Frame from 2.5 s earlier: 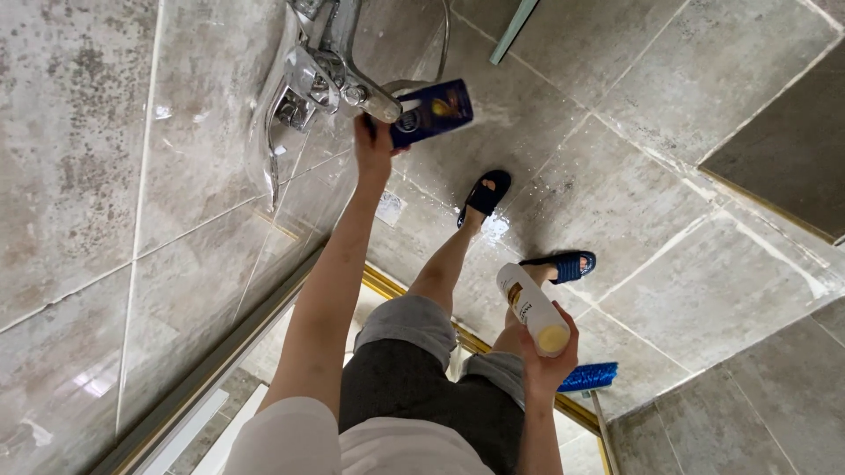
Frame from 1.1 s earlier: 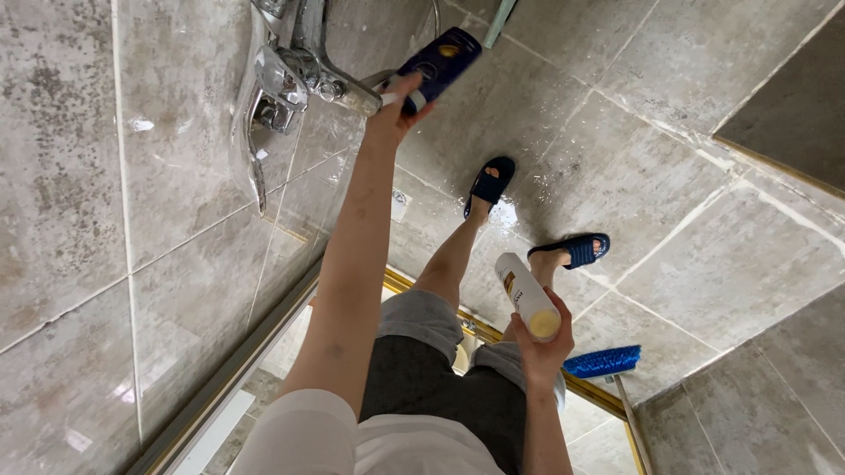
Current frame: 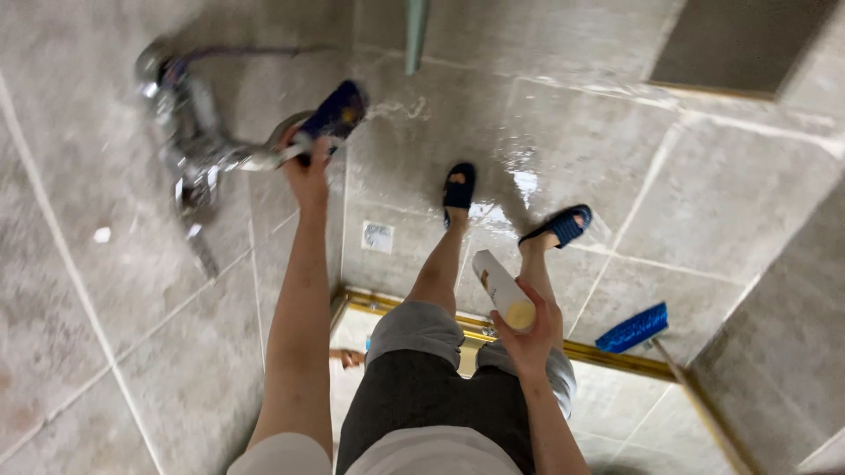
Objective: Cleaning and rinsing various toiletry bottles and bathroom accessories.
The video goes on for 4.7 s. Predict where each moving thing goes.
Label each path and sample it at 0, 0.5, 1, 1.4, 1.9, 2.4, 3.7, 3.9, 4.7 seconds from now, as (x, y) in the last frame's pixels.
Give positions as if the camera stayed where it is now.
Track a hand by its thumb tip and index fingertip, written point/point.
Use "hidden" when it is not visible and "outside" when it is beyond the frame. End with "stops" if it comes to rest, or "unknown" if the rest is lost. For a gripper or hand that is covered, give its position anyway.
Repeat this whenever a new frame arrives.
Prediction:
dark blue Nivea bottle: (330, 120) (449, 174) (625, 245) (834, 313) outside outside hidden hidden outside
white Pantene bottle with gold cap: (503, 289) (617, 355) (749, 466) outside outside outside outside outside outside
left hand: (323, 143)/(303, 130) (463, 197)/(451, 177) (666, 275)/(665, 251) outside outside outside outside outside outside
right hand: (500, 313)/(527, 285) (678, 425)/(742, 427) outside outside outside outside outside outside outside

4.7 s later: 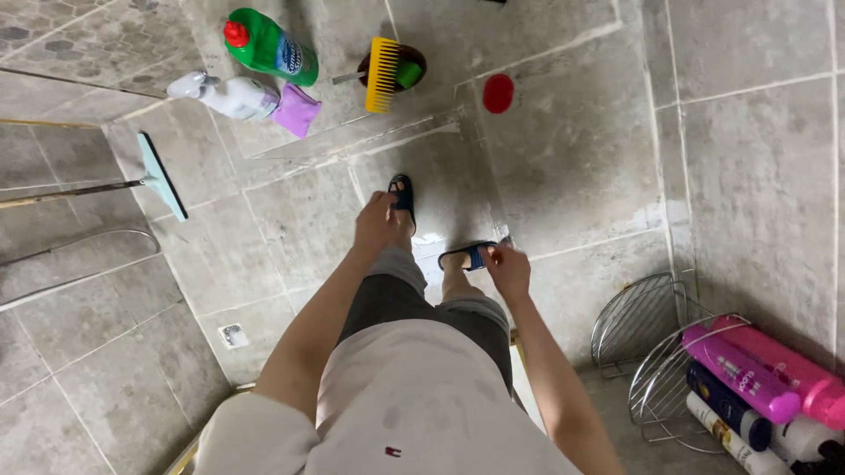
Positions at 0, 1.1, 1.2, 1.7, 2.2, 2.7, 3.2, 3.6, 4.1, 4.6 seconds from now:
round red scalp brush: (498, 92) (408, 157) (351, 187) (94, 270) (45, 290) (70, 278) (42, 290) (173, 243) (202, 254) (167, 326)
yellow wide-tooth comb: (382, 75) (382, 75) (382, 75) (382, 75) (382, 75) (382, 75) (382, 75) (382, 75) (395, 85) (117, 266)
left hand: (395, 211)/(398, 199) (325, 238)/(321, 229) (305, 236)/(301, 229) (109, 278)/(103, 279) (56, 300)/(53, 298) (71, 279)/(78, 275) (43, 294)/(34, 295) (176, 247)/(173, 245) (206, 257)/(201, 254) (176, 324)/(171, 321)
right hand: (479, 247)/(493, 257) (397, 171)/(415, 149) (348, 201)/(357, 178) (99, 266)/(103, 266) (42, 279)/(48, 284) (70, 274)/(55, 274) (232, 219)/(231, 214) (462, 104)/(465, 110) (416, 119)/(420, 117) (156, 254)/(153, 249)

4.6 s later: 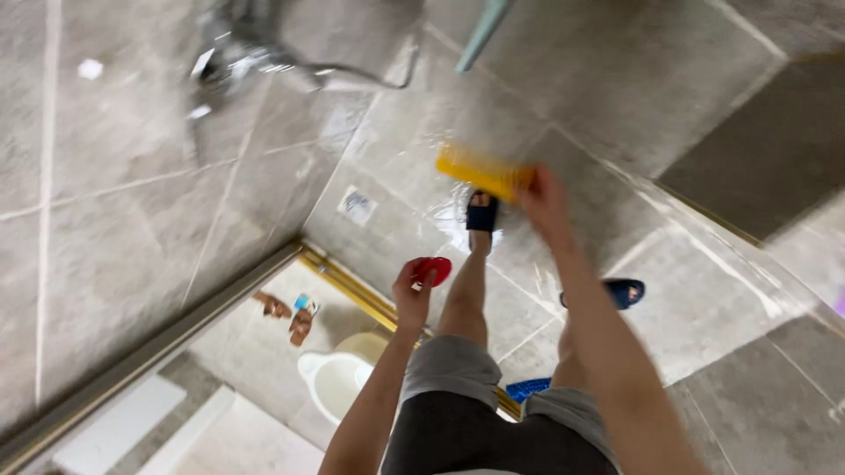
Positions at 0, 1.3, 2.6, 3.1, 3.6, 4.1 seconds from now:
round red scalp brush: (430, 272) (376, 101) (622, 361) outside outside outside
yellow wide-tooth comb: (486, 173) (353, 57) outside outside outside outside
left hand: (433, 271)/(428, 258) (367, 98)/(370, 88) (644, 370)/(654, 355) outside outside outside
right hand: (517, 188)/(518, 176) (370, 69)/(366, 65) outside outside outside outside

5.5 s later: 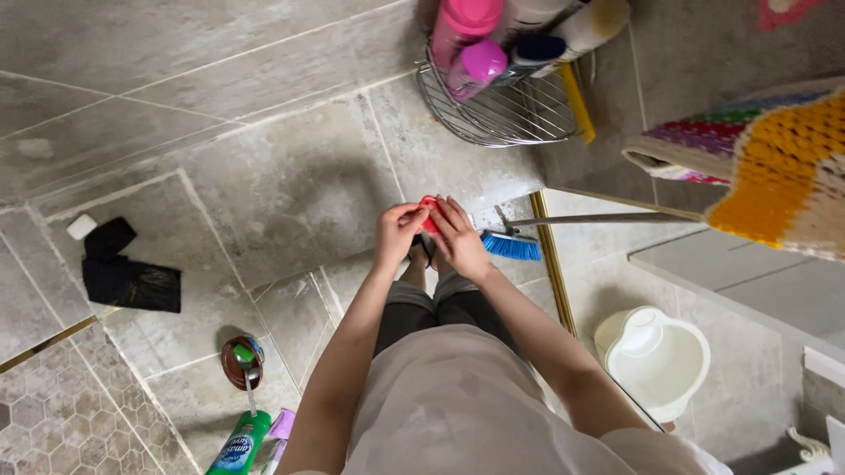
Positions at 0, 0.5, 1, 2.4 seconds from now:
round red scalp brush: (429, 215) (417, 120) (427, 79) (422, 59)
left hand: (425, 209)/(424, 206) (429, 115)/(419, 102) (433, 74)/(423, 55) (370, 322)/(372, 331)
right hand: (431, 234)/(429, 204) (419, 134)/(417, 120) (425, 99)/(423, 83) (421, 290)/(439, 289)

